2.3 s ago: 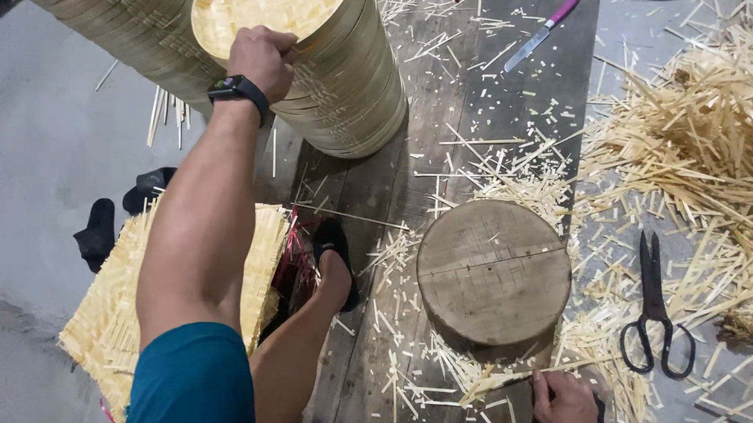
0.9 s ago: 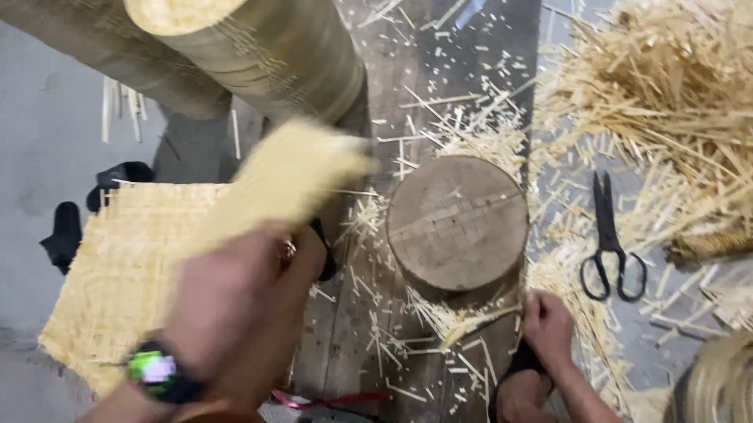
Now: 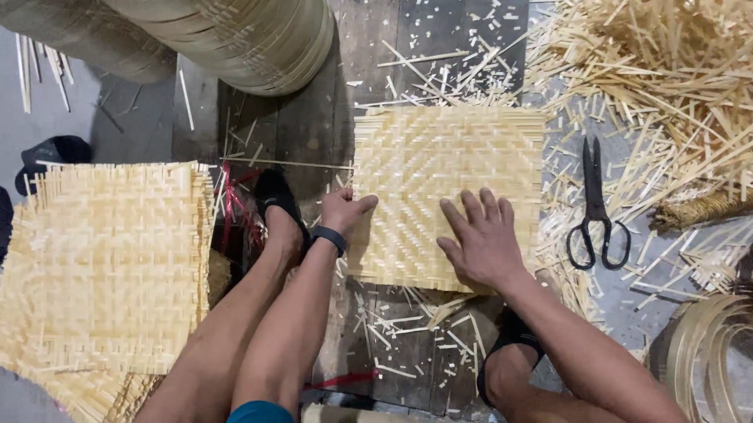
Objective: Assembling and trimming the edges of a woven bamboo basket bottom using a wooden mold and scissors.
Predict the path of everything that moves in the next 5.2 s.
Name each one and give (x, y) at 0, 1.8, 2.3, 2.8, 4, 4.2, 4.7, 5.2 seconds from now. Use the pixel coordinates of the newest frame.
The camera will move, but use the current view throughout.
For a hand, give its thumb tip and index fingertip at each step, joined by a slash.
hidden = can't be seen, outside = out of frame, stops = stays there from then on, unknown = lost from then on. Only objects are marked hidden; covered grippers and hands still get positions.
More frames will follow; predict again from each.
thin bamboo hoop: hidden hidden hidden hidden (494, 194) (493, 154) (476, 197) (464, 214)
left hand: (374, 200)/(367, 200) (356, 187)/(318, 174) (373, 151)/(335, 123) (516, 172)/(508, 143) (370, 157)/(401, 164) (348, 148)/(377, 156) (358, 120)/(366, 146) (376, 124)/(366, 156)
right hand: (443, 238)/(451, 198) outside unknown

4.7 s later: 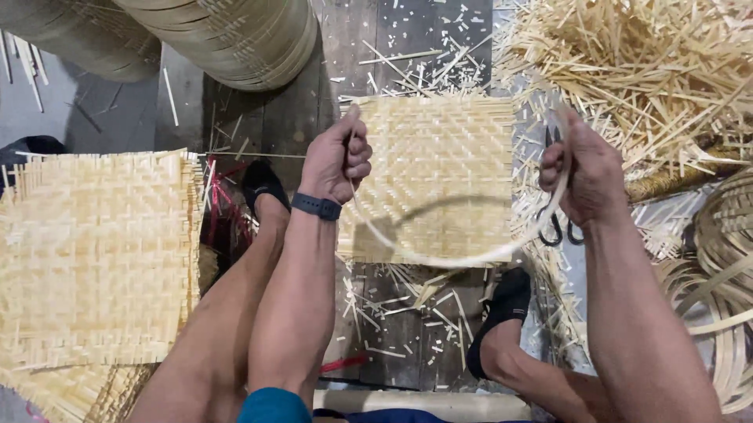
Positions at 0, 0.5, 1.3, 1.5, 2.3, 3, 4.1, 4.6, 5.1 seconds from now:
thin bamboo hoop: (459, 174) (449, 191) (443, 164) (421, 157) (420, 176) (423, 185) (420, 196) stops
left hand: (352, 108)/(360, 132) (368, 112)/(359, 141) (333, 151)/(344, 167) (336, 158)/(338, 151) (353, 182)/(348, 177) (356, 195)/(348, 193) (416, 118)/(416, 120) (414, 118)/(404, 132) (419, 116)/(402, 129)
right hand: (566, 130)/(549, 117) (563, 137)/(541, 134) (549, 125)/(535, 145) (504, 157)/(508, 145) (487, 175)/(494, 170) (492, 177)/(495, 172) (426, 131)/(426, 110) (456, 124)/(464, 130) (468, 127)/(474, 148)

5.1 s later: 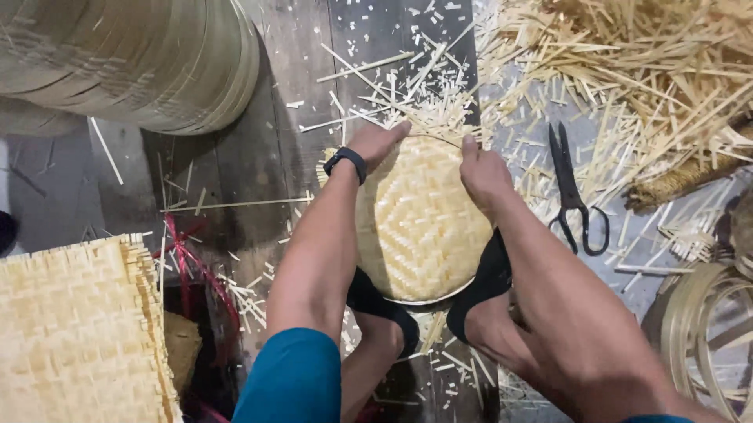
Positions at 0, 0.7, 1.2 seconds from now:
square woven bamboo mat: (421, 214) (418, 227) (416, 187)
thin bamboo hoop: (422, 219) (424, 227) (416, 190)
left hand: (408, 129)/(390, 142) (343, 167)/(344, 186) (308, 188)/(303, 194)
right hand: (471, 136)/(481, 156) (364, 142)/(409, 159) (622, 219)/(642, 203)

